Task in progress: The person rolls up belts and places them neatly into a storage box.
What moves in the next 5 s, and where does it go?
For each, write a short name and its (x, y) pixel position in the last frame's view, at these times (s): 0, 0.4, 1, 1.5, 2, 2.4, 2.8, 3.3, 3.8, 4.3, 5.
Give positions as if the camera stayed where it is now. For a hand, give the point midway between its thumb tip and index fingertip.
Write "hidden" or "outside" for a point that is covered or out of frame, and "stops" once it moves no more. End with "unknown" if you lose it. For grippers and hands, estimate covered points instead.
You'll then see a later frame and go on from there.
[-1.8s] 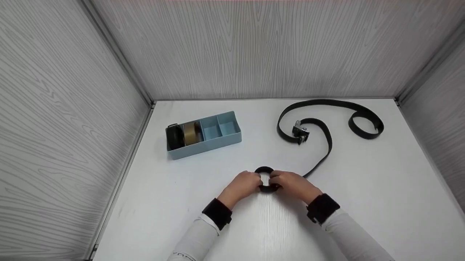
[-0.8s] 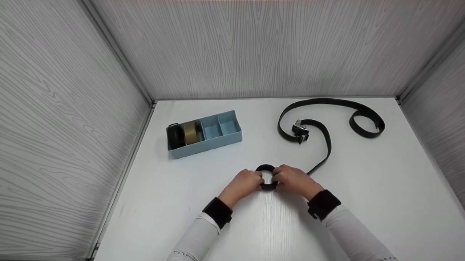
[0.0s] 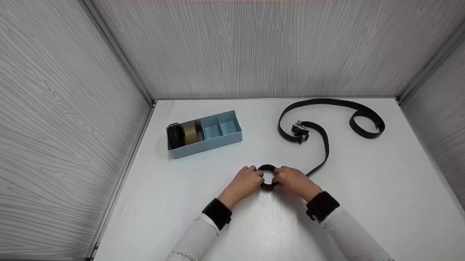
right hand: (271, 184) (271, 185) (270, 185) (272, 186) (274, 187) (271, 188) (273, 188) (279, 176) (312, 171) (326, 165) (322, 168)

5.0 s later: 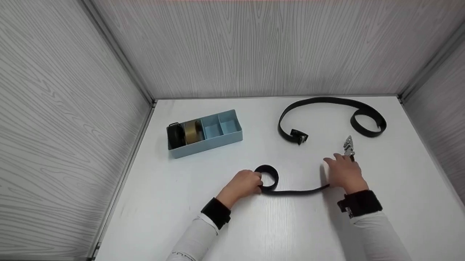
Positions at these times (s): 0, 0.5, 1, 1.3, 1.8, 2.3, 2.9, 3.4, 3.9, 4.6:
right hand: (322, 168) (273, 183) (271, 180) (270, 182) (272, 185) (274, 182) (276, 182) (273, 182) (276, 186) (278, 186)

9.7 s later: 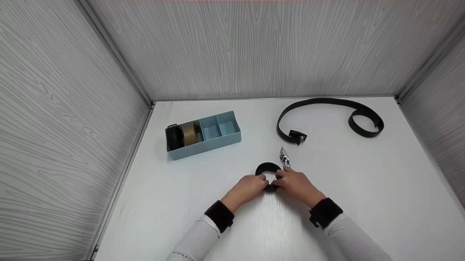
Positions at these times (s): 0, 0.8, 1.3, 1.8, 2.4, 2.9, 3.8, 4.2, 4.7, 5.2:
black belt with silver buckle: (269, 167) (269, 168) (268, 167) (271, 166) (277, 175) (275, 174) (272, 176) (261, 161) (233, 143) (210, 125)
left hand: (259, 182) (256, 183) (257, 182) (262, 173) (271, 171) (270, 168) (267, 170) (254, 156) (227, 137) (204, 119)
right hand: (272, 184) (274, 182) (274, 181) (276, 176) (275, 170) (274, 169) (273, 164) (277, 155) (296, 164) (309, 173)

